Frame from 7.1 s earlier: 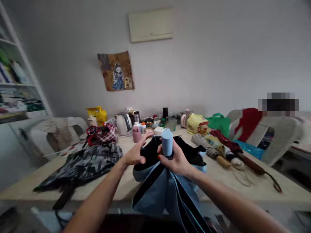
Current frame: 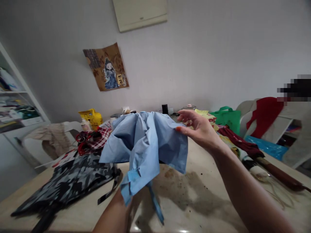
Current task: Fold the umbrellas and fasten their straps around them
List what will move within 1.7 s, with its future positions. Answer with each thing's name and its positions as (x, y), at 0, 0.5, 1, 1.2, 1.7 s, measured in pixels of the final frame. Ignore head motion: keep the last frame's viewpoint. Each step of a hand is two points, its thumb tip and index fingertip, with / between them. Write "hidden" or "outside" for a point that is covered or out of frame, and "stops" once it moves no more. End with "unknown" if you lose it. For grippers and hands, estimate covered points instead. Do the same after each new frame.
light blue folding umbrella: (146, 144) (148, 143) (149, 142) (146, 137) (140, 136)
right hand: (175, 130)/(175, 117) (179, 134)/(188, 133) (191, 115)/(190, 112) (167, 140)/(170, 127) (163, 142)/(158, 144)

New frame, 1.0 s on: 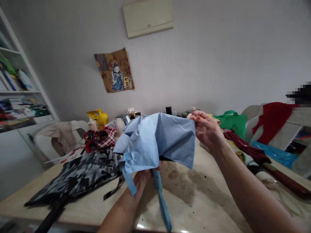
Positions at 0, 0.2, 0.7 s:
light blue folding umbrella: (155, 142) (151, 138) (146, 136)
left hand: (157, 153)/(154, 162) (156, 155)/(152, 160) (153, 152)/(150, 157)
right hand: (196, 117)/(196, 114) (173, 141)/(176, 128) (168, 143)/(164, 144)

